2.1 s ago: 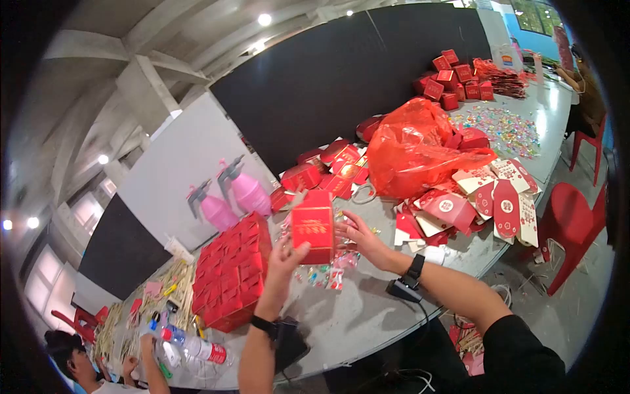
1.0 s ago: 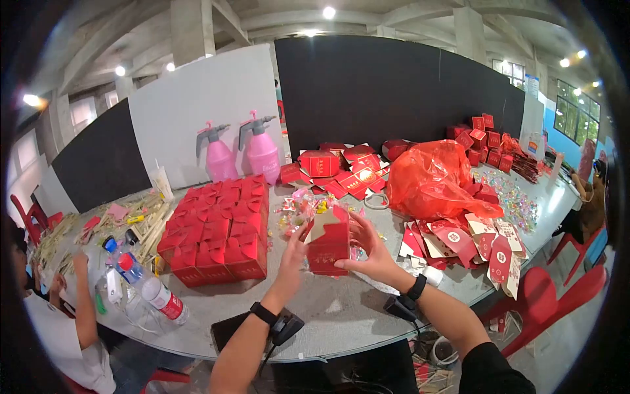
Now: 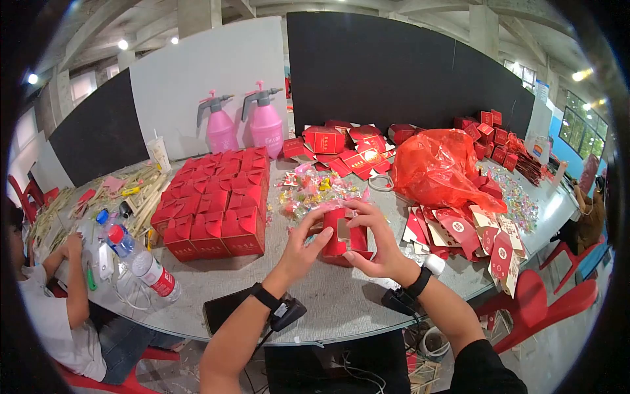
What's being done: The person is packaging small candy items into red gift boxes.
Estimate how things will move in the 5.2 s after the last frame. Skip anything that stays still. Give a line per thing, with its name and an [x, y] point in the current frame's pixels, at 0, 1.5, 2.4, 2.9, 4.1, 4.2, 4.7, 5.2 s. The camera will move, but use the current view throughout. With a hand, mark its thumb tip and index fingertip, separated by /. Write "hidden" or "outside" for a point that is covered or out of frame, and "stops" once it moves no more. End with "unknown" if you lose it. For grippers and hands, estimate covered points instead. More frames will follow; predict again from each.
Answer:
left hand: [330, 230]/[332, 210] [341, 231]/[338, 209] [336, 230]/[327, 208] [340, 231]/[327, 211] [355, 253]/[329, 206] stops
right hand: [344, 256]/[348, 223] [363, 247]/[369, 245] [356, 223]/[359, 208] [360, 219]/[370, 215] [365, 226]/[354, 215] [369, 223]/[356, 211] [373, 219]/[357, 197] [373, 221]/[359, 202]

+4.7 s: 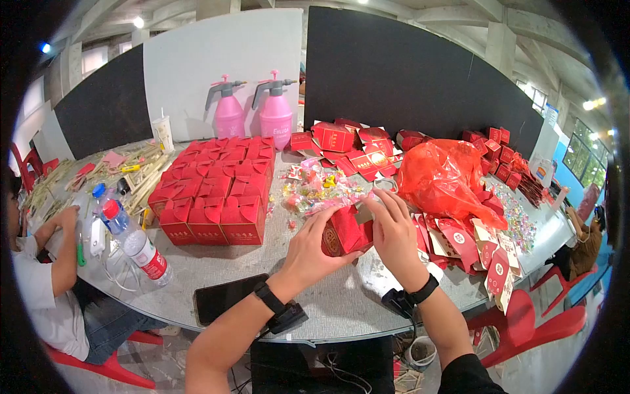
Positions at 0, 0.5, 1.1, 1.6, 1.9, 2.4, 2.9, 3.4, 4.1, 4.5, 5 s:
left hand: [358, 257]/[339, 204] [358, 257]/[339, 206] [355, 256]/[341, 204] [355, 252]/[337, 202] [353, 252]/[350, 208] [350, 257]/[364, 226] [349, 259]/[360, 233] [348, 246]/[331, 199] [356, 258]/[336, 208] stops
right hand: [379, 220]/[366, 196] [379, 223]/[368, 202] [375, 222]/[366, 203] [369, 227]/[361, 211] [365, 229]/[357, 213] [366, 228]/[359, 213] [366, 231]/[358, 218] [357, 235]/[349, 211] [366, 224]/[356, 206] [359, 226]/[346, 204] [365, 228]/[349, 208]

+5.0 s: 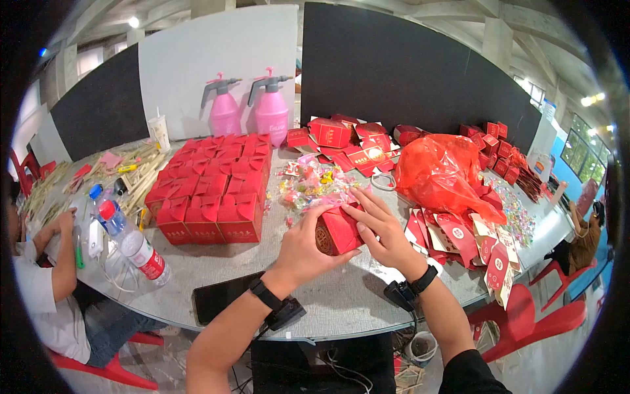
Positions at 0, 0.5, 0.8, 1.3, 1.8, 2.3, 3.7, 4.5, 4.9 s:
red gift box with gold lettering: [339, 230] [335, 234] [340, 221] [348, 216] [282, 160] [274, 163] [313, 200] [324, 206] [324, 204]
handful of wrapped candies: hidden hidden hidden hidden hidden hidden [355, 146] [334, 177] [329, 176]
left hand: [355, 253]/[329, 206] [353, 255]/[330, 208] [352, 251]/[323, 199] [308, 195]/[325, 196] [285, 203]/[298, 187] [284, 193]/[284, 178] [318, 230]/[289, 188] [327, 235]/[302, 189] [326, 235]/[302, 188]
right hand: [363, 224]/[346, 204] [352, 237]/[338, 207] [351, 256]/[359, 187] [369, 226]/[365, 189] [348, 213]/[351, 183] [315, 224]/[315, 201] [372, 123]/[360, 122] [321, 185]/[318, 176] [324, 177]/[321, 162]

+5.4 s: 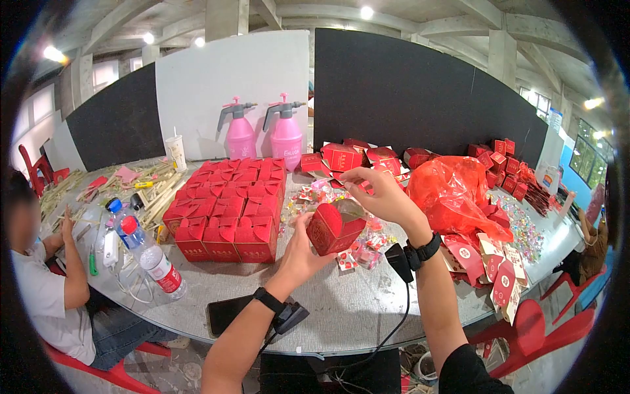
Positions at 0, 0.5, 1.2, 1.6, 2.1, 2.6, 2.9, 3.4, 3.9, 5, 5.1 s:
red gift box with gold lettering: [336, 228] [330, 225] [327, 224] [345, 237] [360, 269] stops
left hand: [336, 255]/[313, 212] [337, 249]/[309, 210] [336, 248]/[308, 208] [349, 256]/[320, 216] [359, 270]/[343, 233] [354, 254]/[341, 236] [355, 261]/[344, 237] [351, 251]/[345, 234] [351, 262]/[351, 230] [351, 262]/[345, 227] [348, 259]/[346, 228]
right hand: [348, 190]/[342, 179] [341, 202]/[345, 204] [342, 199]/[343, 203] [437, 162]/[389, 151] [377, 264]/[367, 239] [435, 224]/[387, 214] [388, 259]/[368, 231] [372, 254]/[370, 244] [374, 248]/[371, 224] [373, 253]/[364, 245] [371, 257]/[361, 246]

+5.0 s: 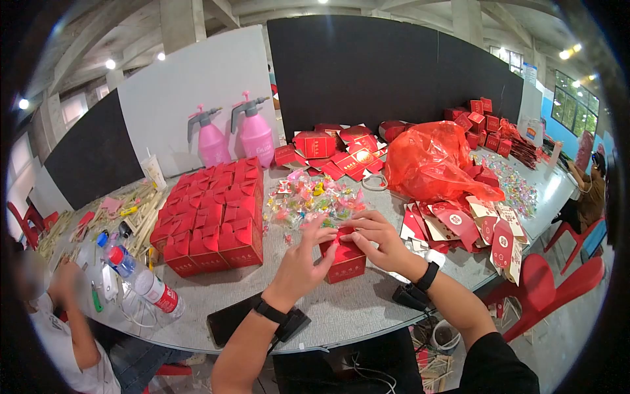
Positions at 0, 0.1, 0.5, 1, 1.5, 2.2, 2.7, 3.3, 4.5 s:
red gift box with gold lettering: [343, 257] [342, 256] [345, 253] [346, 254] [197, 191] [151, 242] [151, 241] [155, 248] hidden
left hand: [335, 250]/[321, 216] [331, 248]/[323, 217] [344, 259]/[330, 216] [351, 269]/[350, 210] [187, 208]/[196, 170] [136, 230]/[137, 222] [137, 228]/[139, 222] [149, 229]/[150, 225] [153, 238]/[154, 234]
right hand: [356, 237]/[345, 231] [354, 241]/[343, 232] [356, 236]/[343, 216] [377, 212]/[364, 209] [378, 212]/[366, 212] [377, 215]/[366, 216] [374, 218]/[365, 217] [371, 221]/[363, 222] [366, 229]/[359, 228]

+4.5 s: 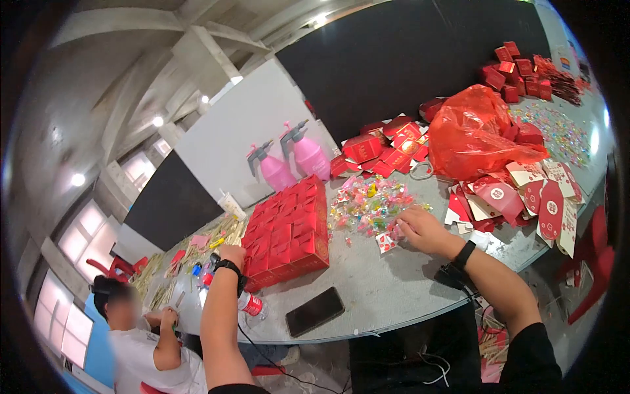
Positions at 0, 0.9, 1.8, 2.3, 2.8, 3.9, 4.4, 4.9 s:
red gift box with gold lettering: [342, 166] [349, 161] [321, 129] [388, 206] [392, 209] [388, 254] [374, 249] [371, 258]
left hand: [238, 262]/[239, 258] [349, 169]/[346, 167] [301, 141]/[298, 147] [375, 242]/[385, 242] [364, 241]/[383, 228] [384, 270]/[363, 215] [396, 262]/[368, 223] [378, 257]/[363, 231]
right hand: [401, 224]/[397, 223] [397, 229]/[395, 225] [400, 226]/[396, 222] [419, 194]/[392, 194] [423, 185]/[404, 186] [410, 207]/[386, 219] [387, 247]/[379, 209] [393, 242]/[380, 233]

